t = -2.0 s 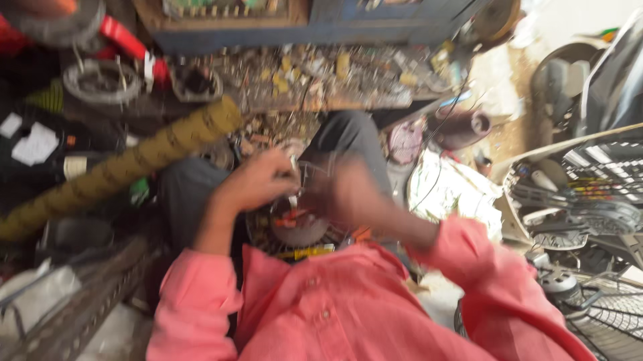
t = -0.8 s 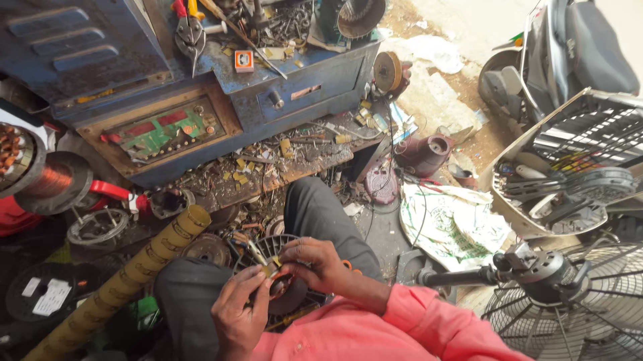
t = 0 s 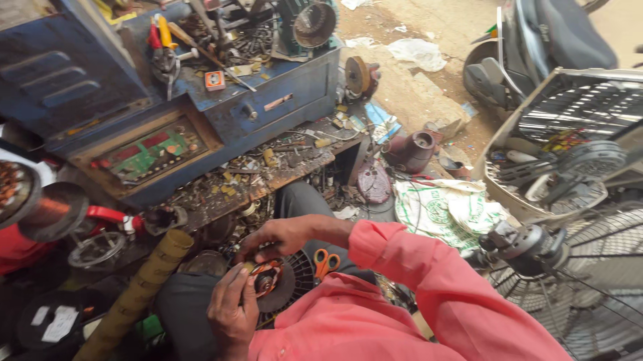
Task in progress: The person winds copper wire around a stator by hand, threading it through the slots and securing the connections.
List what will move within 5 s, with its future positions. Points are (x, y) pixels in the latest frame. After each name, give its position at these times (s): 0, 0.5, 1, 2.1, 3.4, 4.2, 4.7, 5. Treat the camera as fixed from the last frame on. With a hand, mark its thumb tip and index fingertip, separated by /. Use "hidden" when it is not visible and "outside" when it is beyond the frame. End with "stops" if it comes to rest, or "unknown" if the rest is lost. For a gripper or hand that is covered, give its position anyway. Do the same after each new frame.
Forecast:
copper-wound stator with shaft: (261, 276) (255, 282) (251, 295) (226, 297) (208, 302) (207, 310) (206, 312) (226, 311)
thin copper wire: (246, 259) hidden hidden (248, 272) (294, 268) (235, 273) (265, 258) (220, 261)
left hand: (251, 277)/(246, 271) (237, 285)/(232, 282) (233, 303)/(230, 291) (231, 299)/(222, 287) (238, 306)/(232, 299) (220, 310)/(216, 304) (236, 311)/(233, 304) (226, 273)/(219, 273)

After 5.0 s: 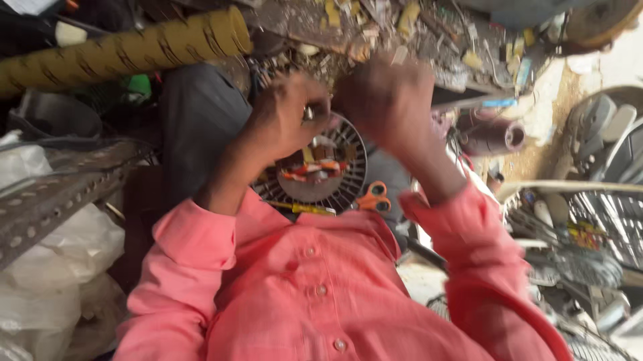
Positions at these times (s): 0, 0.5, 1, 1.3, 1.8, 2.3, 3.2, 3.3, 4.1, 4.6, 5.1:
copper-wound stator with shaft: (314, 163) (329, 163) (329, 163) (308, 163) (316, 175) (321, 171) (312, 164) (312, 164) (312, 164) (317, 137) (316, 145)
thin copper wire: (333, 103) (335, 101) (337, 131) (320, 171) (332, 103) (335, 106) hidden hidden hidden (336, 133) (333, 130)
left hand: (330, 122)/(322, 115) (327, 130)/(332, 129) (326, 175)/(328, 166) (313, 133)/(311, 125) (328, 138)/(321, 131) (320, 132)/(320, 130) (232, 162)/(230, 158) (228, 153)/(226, 149) (249, 138)/(247, 135) (315, 153)/(318, 140) (312, 159)/(309, 140)
right hand: (344, 113)/(341, 106) (339, 112)/(341, 104) (348, 136)/(351, 127) (343, 157)/(352, 157) (334, 123)/(344, 117) (342, 108)/(342, 102) (364, 136)/(371, 114) (379, 145)/(388, 123) (385, 137)/(391, 113) (340, 139)/(330, 128) (336, 136)/(329, 131)

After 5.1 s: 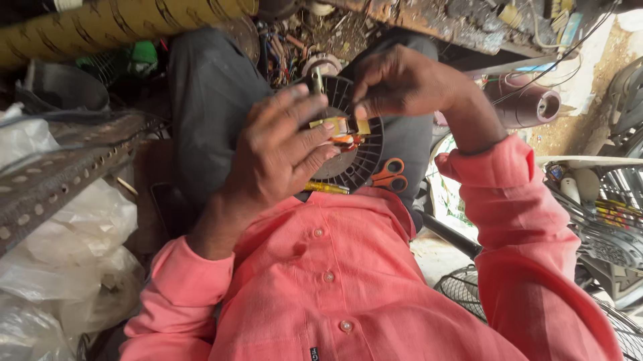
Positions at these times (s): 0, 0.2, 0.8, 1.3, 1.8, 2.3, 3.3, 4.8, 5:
copper-wound stator with shaft: (337, 133) (329, 141) (335, 143) (357, 132) (328, 146) (337, 133) (352, 141) (345, 129) (362, 134)
thin copper wire: (355, 110) (335, 47) (339, 67) (348, 78) (376, 119) (357, 171) (374, 125) (382, 158) (364, 82)
left hand: (330, 148)/(328, 126) (342, 99)/(325, 92) (340, 113)/(331, 109) (349, 135)/(356, 126) (344, 160)/(349, 147) (326, 116)/(334, 106) (349, 160)/(359, 137) (349, 141)/(342, 111) (361, 137)/(365, 128)
right hand: (358, 118)/(350, 112) (344, 75)/(346, 64) (352, 67)/(353, 62) (366, 86)/(369, 79) (375, 133)/(373, 127) (376, 176)/(360, 170) (381, 124)/(378, 116) (389, 150)/(390, 135) (372, 85)/(374, 79)

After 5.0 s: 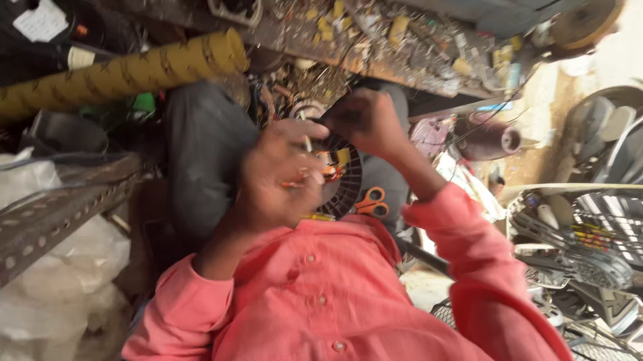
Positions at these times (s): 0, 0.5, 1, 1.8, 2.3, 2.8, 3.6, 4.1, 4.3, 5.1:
copper-wound stator with shaft: (320, 167) (308, 167) (331, 166) (316, 160) (312, 174) (320, 178) (308, 166) (307, 186) (314, 159) (326, 160)
thin copper wire: (325, 122) (354, 137) (357, 144) (361, 154) (332, 159) (328, 105) (327, 191) (322, 128) (342, 182) (335, 114)
left hand: (321, 170)/(324, 162) (329, 185)/(325, 172) (319, 157)/(325, 149) (328, 184)/(332, 173) (314, 138)/(309, 132) (330, 139)/(323, 134) (316, 140)/(317, 133) (315, 136)/(309, 129) (313, 156)/(318, 147) (331, 165)/(324, 156)
right hand: (332, 124)/(334, 119) (351, 151)/(353, 145) (381, 195)/(365, 185) (374, 171)/(365, 161) (341, 171)/(335, 166) (338, 113)/(339, 108) (347, 182)/(346, 175) (328, 141)/(342, 128) (358, 190)/(349, 189) (338, 119)/(340, 110)

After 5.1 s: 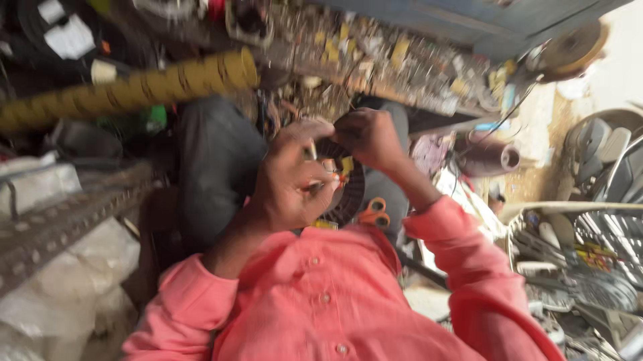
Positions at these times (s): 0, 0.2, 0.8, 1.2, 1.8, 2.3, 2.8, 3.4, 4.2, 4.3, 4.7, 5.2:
copper-wound stator with shaft: (323, 173) (319, 196) (329, 194) (325, 179) (325, 172) (313, 177) (314, 183) (323, 180) (313, 171) (320, 170) (311, 187) (326, 178)
thin copper wire: (335, 132) (337, 140) (346, 164) (346, 158) (347, 208) (328, 189) (326, 104) (335, 104) (329, 195) (343, 203) (323, 130) (330, 117)
left hand: (328, 179)/(321, 169) (324, 156)/(321, 152) (330, 210)/(331, 197) (331, 205)/(337, 190) (319, 166)/(321, 159) (312, 157)/(308, 150) (318, 144)/(310, 141) (324, 141)/(320, 136) (311, 156)/(310, 146) (322, 181)/(319, 165) (315, 147)/(306, 137) (325, 157)/(320, 156)
right hand: (337, 138)/(339, 129) (349, 155)/(348, 142) (348, 166)/(349, 159) (350, 167)/(351, 161) (354, 198)/(358, 192) (343, 192)/(348, 189) (334, 121)/(336, 119) (336, 115)/(337, 112) (344, 196)/(341, 191) (362, 199)/(356, 193) (329, 146)/(326, 142) (335, 122)/(335, 118)

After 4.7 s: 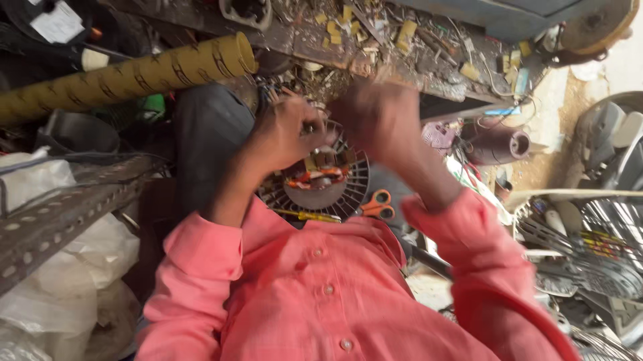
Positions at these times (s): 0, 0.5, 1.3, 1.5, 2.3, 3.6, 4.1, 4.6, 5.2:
copper-wound stator with shaft: (318, 170) (335, 163) (311, 159) (326, 157) (336, 163) (335, 163) (350, 164) (341, 169) (321, 151)
thin copper wire: (333, 108) (341, 94) (328, 159) (368, 149) (353, 104) (354, 78) (366, 150) (349, 149) (352, 183)
left hand: (323, 127)/(314, 116) (335, 140)/(329, 139) (327, 139)/(323, 128) (334, 157)/(338, 132) (345, 150)/(344, 139) (348, 120)/(338, 112) (338, 188)/(351, 176) (336, 194)/(344, 180) (319, 156)/(325, 147)
right hand: (339, 126)/(336, 122) (346, 100)/(347, 96) (348, 165)/(348, 166) (368, 161)/(369, 155) (345, 109)/(347, 101) (360, 100)/(361, 94) (369, 162)/(364, 153) (353, 158)/(349, 150) (357, 183)/(355, 176)

